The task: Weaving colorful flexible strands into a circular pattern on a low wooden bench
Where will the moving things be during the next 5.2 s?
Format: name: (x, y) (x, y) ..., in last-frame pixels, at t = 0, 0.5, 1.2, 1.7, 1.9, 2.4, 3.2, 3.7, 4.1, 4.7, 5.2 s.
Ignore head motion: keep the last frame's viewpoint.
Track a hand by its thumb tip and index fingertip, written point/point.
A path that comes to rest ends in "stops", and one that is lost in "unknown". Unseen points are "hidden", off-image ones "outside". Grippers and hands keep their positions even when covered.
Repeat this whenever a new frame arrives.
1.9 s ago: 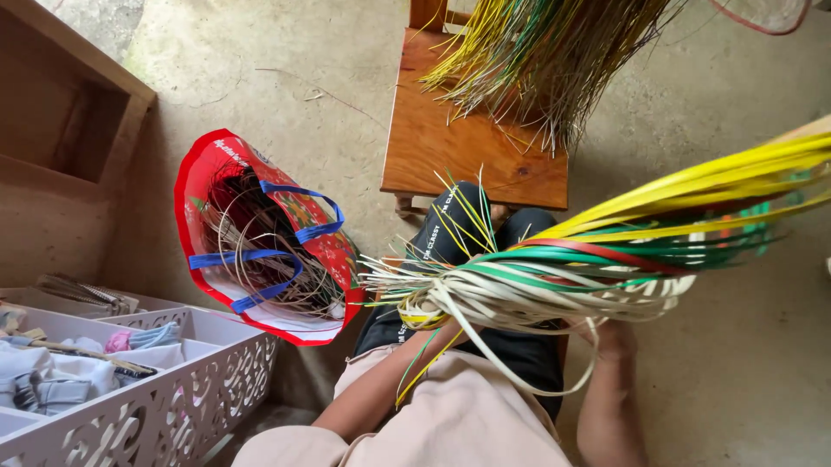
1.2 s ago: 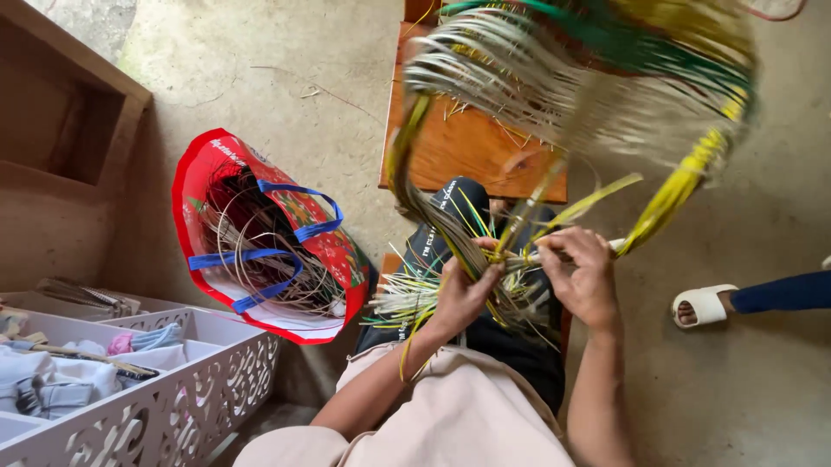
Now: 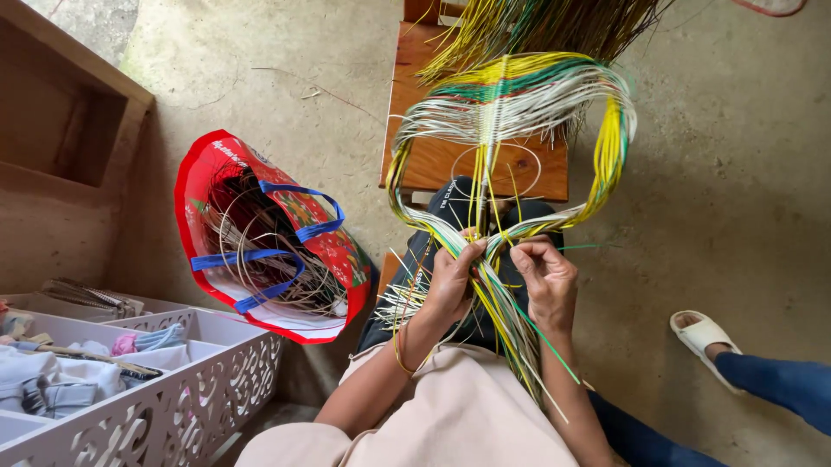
woven fan of yellow, green and white strands: (491, 143) (488, 116) (500, 111) (498, 113) (512, 118) (536, 134) (524, 115) (555, 119) (556, 121) (561, 126) (519, 116)
left hand: (483, 244)/(479, 235) (489, 249)/(477, 233) (496, 254)/(483, 237) (496, 260)/(483, 244) (501, 263)/(486, 246) (503, 257)/(492, 245) (488, 255)/(478, 239) (496, 268)/(492, 246) (496, 272)/(493, 247) (493, 275)/(489, 255) (477, 256)/(469, 239)
right hand: (513, 252)/(513, 253) (514, 251)/(513, 257) (522, 255)/(520, 256) (526, 253)/(523, 256) (529, 250)/(526, 255) (526, 254)/(521, 265) (590, 248)/(587, 250) (546, 269)/(525, 261) (525, 268)/(522, 269) (526, 267)/(523, 268) (508, 257)/(508, 247)

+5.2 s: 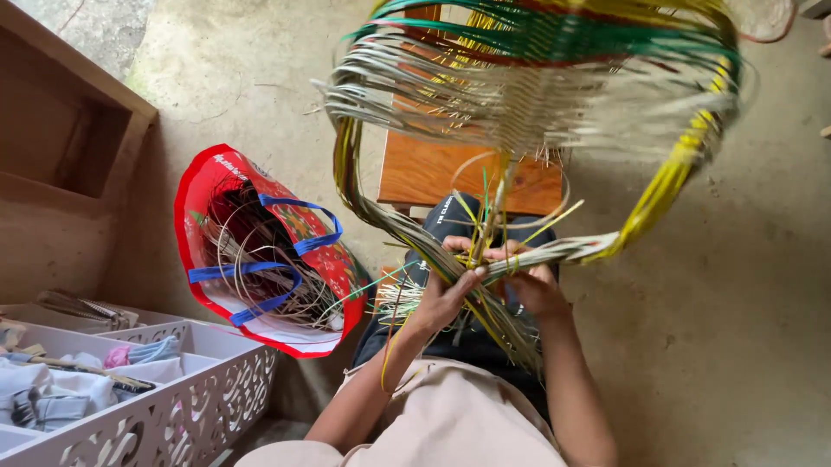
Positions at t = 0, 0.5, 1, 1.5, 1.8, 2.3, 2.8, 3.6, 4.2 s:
woven fan of yellow, green and white strands: (517, 132) (459, 118) (456, 117) (455, 112) (441, 115) (425, 109) (470, 88) (499, 236) (486, 102)
left hand: (476, 268)/(468, 251) (464, 254)/(452, 240) (458, 248)/(447, 235) (465, 250)/(451, 238) (456, 245)/(445, 235) (459, 244)/(432, 236) (470, 220)/(443, 218) (472, 233)/(465, 213) (431, 187)/(426, 181)
right hand: (506, 269)/(506, 259) (541, 262)/(535, 253) (537, 266)/(535, 262) (494, 267)/(495, 271) (504, 295)/(498, 295) (482, 302)/(479, 299) (547, 250)/(551, 224) (533, 234)/(532, 235) (606, 243)/(606, 223)

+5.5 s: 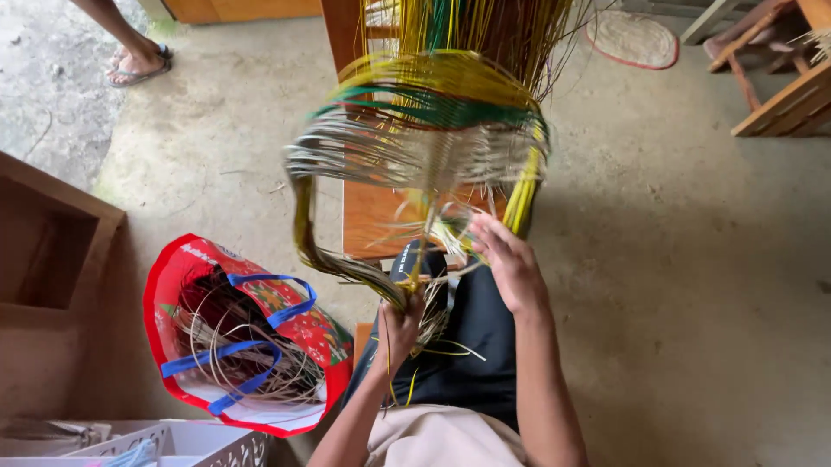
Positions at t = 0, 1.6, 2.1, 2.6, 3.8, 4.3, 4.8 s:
woven fan of yellow, green and white strands: (426, 175) (509, 226) (468, 162) (146, 163) (464, 316) (461, 323) (463, 325)
left hand: (414, 304)/(423, 301) (402, 298)/(416, 285) (397, 280)/(405, 272) (225, 282)/(199, 286) (374, 338)/(355, 314) (385, 330)/(377, 301) (409, 316)/(404, 318)
right hand: (492, 229)/(485, 219) (512, 231)/(499, 239) (500, 194)/(495, 183) (522, 264)/(510, 260) (472, 434)/(470, 396) (425, 368)/(423, 362) (427, 370)/(428, 363)

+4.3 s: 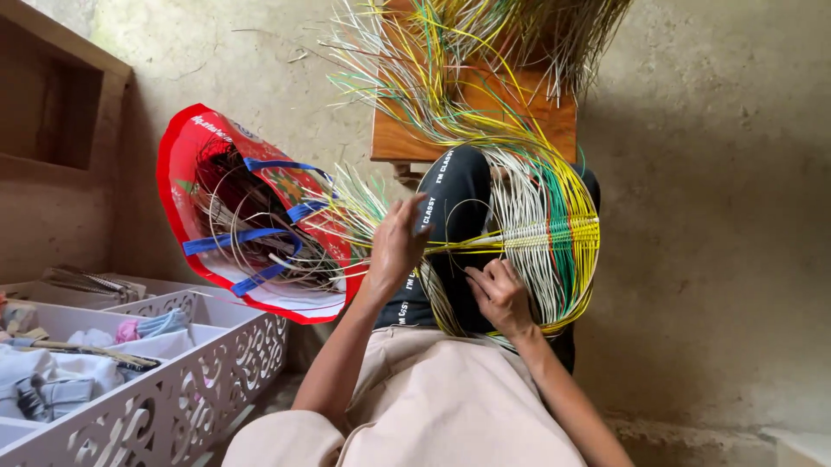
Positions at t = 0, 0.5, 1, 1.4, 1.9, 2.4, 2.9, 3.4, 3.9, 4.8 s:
woven fan of yellow, green and white strands: (515, 237) (516, 240) (518, 239) (518, 240) (530, 231) (528, 229) (547, 229) (516, 230) stops
left hand: (429, 233)/(424, 199) (454, 220)/(448, 221) (428, 242)/(437, 209) (406, 195)/(409, 134) (552, 189)/(521, 209) (585, 183)/(566, 184) (670, 224)/(699, 185) (450, 84)/(401, 54) (503, 242)/(479, 220) (505, 239)/(492, 228)
right hand: (466, 277)/(465, 271) (469, 280)/(472, 273) (474, 278)/(475, 275) (562, 245)/(561, 244) (611, 215)/(605, 203) (590, 207)/(588, 196) (572, 212)/(573, 194) (581, 217)/(579, 193) (581, 207)/(579, 190) (585, 208)/(583, 191)

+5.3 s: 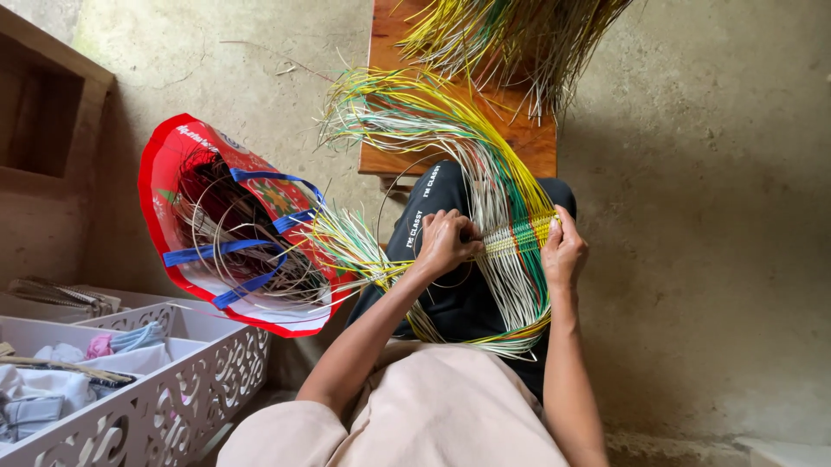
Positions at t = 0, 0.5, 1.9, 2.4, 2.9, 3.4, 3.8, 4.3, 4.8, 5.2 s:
left hand: (484, 250)/(471, 238) (485, 246)/(473, 234) (539, 227)/(536, 228) (532, 224)/(530, 224) (538, 222)/(536, 223) (541, 227)/(544, 207) (524, 242)/(503, 237) (500, 135)/(515, 119) (536, 157)/(548, 173) (506, 126)/(502, 150)
right hand: (557, 223)/(555, 206) (555, 223)/(553, 206) (549, 220)/(548, 206) (546, 221)/(547, 203) (543, 220)/(546, 204) (521, 232)/(530, 211) (511, 217)/(525, 213) (505, 224)/(515, 227) (504, 223)/(514, 212) (514, 263)/(516, 254)

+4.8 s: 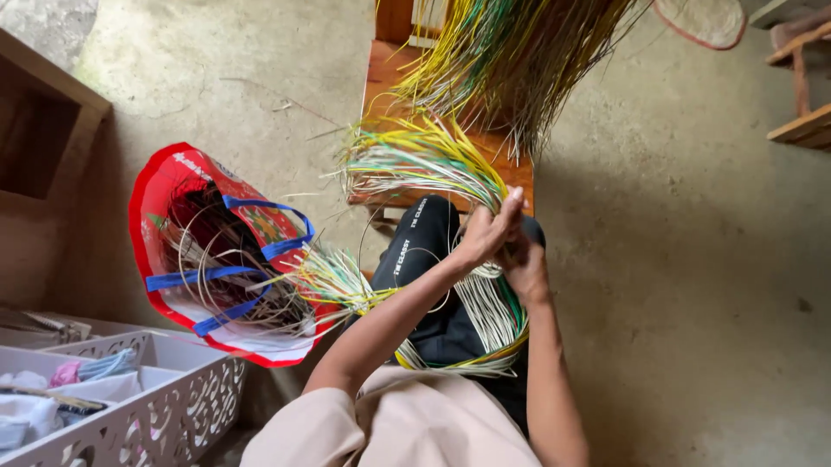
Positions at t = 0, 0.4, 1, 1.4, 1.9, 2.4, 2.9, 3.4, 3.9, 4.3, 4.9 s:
woven fan of yellow, green and white strands: (474, 272) (470, 274) (475, 271) (477, 269) (458, 259) (474, 271) (462, 274) (459, 275) (469, 279) stops
left hand: (516, 195)/(527, 210) (489, 167)/(485, 188) (465, 145)/(475, 156) (558, 216)/(564, 222) (425, 105)/(435, 118) (503, 249)/(502, 212) (499, 289)/(508, 261) (441, 272)/(432, 272) (447, 290)/(443, 288) stops
right hand: (486, 256)/(496, 246) (496, 293)/(498, 285) (526, 326)/(520, 332) (547, 297)/(550, 238) (582, 370)/(559, 362) (648, 357)/(634, 375) (548, 273)/(550, 263) (448, 292)/(455, 268) (459, 294)/(466, 280) (458, 275)/(457, 273) (454, 296)/(456, 295)

